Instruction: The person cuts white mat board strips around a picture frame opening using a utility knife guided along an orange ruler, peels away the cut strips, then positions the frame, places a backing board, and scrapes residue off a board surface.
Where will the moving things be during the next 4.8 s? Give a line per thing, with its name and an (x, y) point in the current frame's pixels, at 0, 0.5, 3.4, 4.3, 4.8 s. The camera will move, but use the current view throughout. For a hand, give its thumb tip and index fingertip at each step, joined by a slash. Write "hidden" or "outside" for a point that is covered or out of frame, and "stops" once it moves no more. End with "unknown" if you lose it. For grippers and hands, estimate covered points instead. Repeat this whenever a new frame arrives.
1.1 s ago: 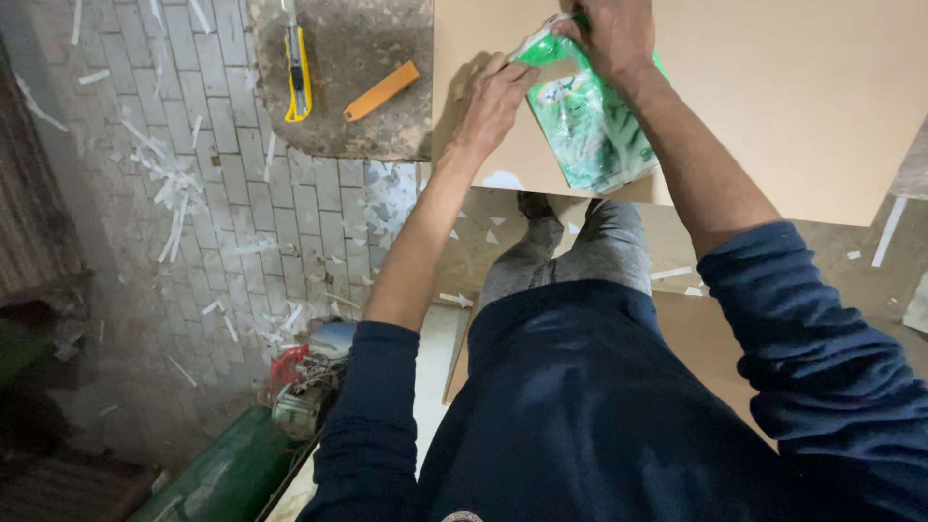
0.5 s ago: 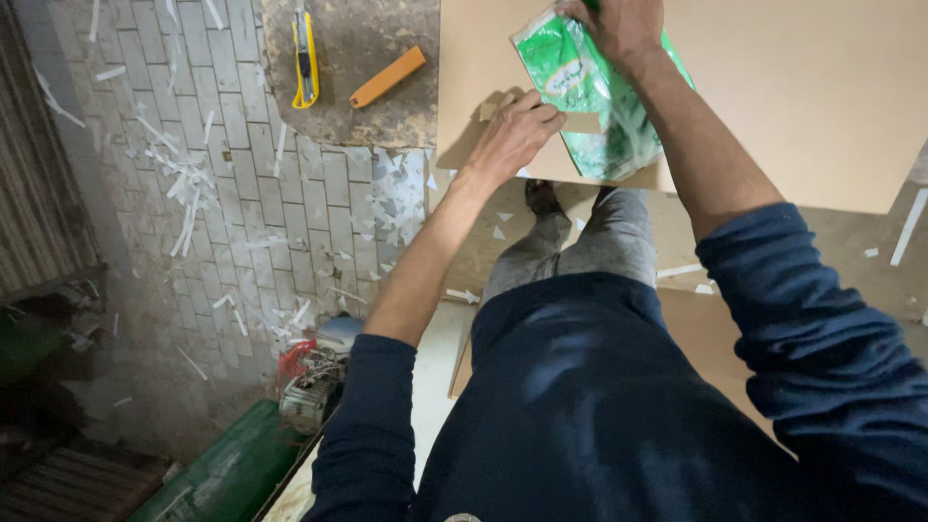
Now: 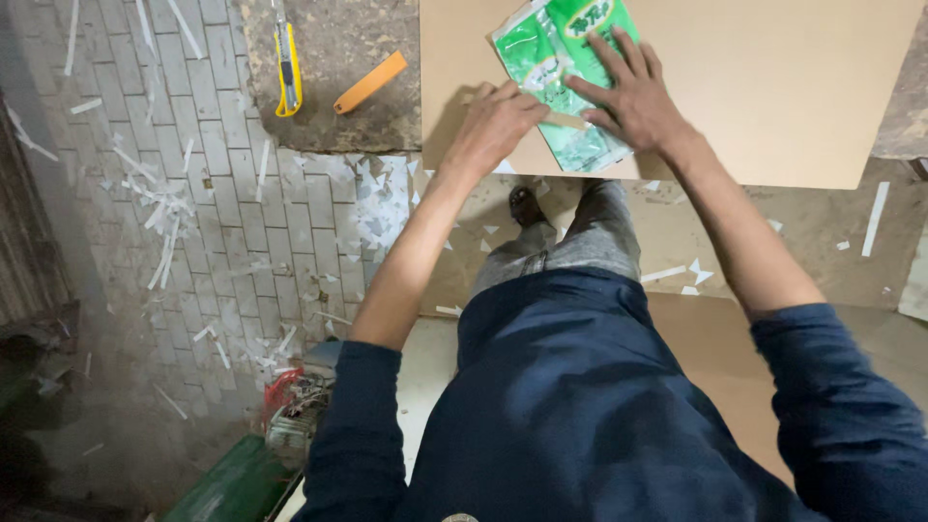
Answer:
green plastic glue pouch: (568, 80) (577, 85) (584, 53) outside hidden
small brown spreader strip: (528, 110) (526, 128) (469, 145) (382, 287) (438, 203)
large tan rectangular board: (667, 51) (667, 51) (667, 51) (667, 51) (600, 79)
left hand: (527, 119)/(544, 111) (531, 134)/(538, 133) (482, 165)/(488, 154) (389, 313)/(391, 302) (437, 228)/(430, 216)
right hand: (561, 99)/(546, 55) (567, 97)/(558, 64) (571, 45)/(572, 9) outside (805, 14)/outside

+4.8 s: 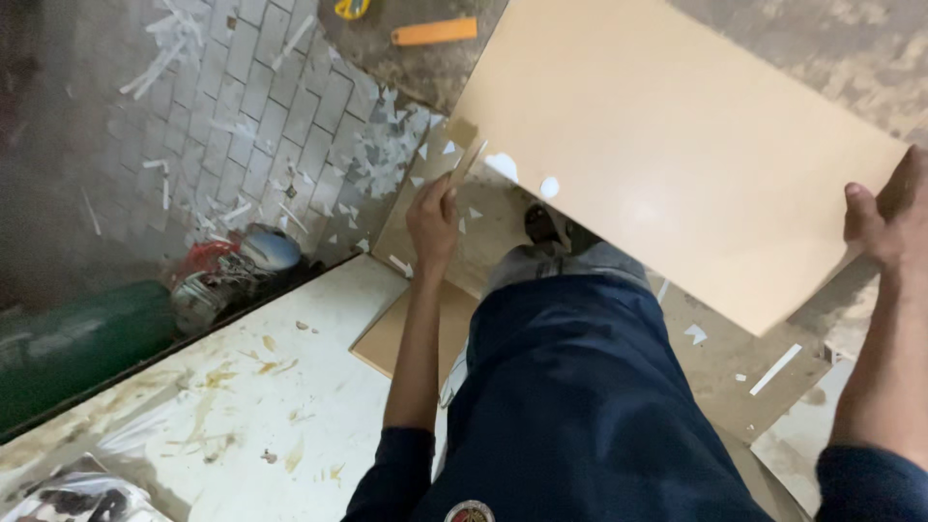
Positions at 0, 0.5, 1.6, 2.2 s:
small brown spreader strip: (463, 168) (460, 149) (464, 150) (451, 130)
large tan rectangular board: (674, 142) (660, 169) (643, 173) (637, 169)
left hand: (450, 191)/(449, 176) (449, 180)/(452, 153) (453, 184)/(455, 150) (444, 152)/(439, 124)
right hand: (852, 182)/(905, 141) (829, 203)/(865, 171) (831, 196)/(851, 176) (826, 188)/(841, 174)

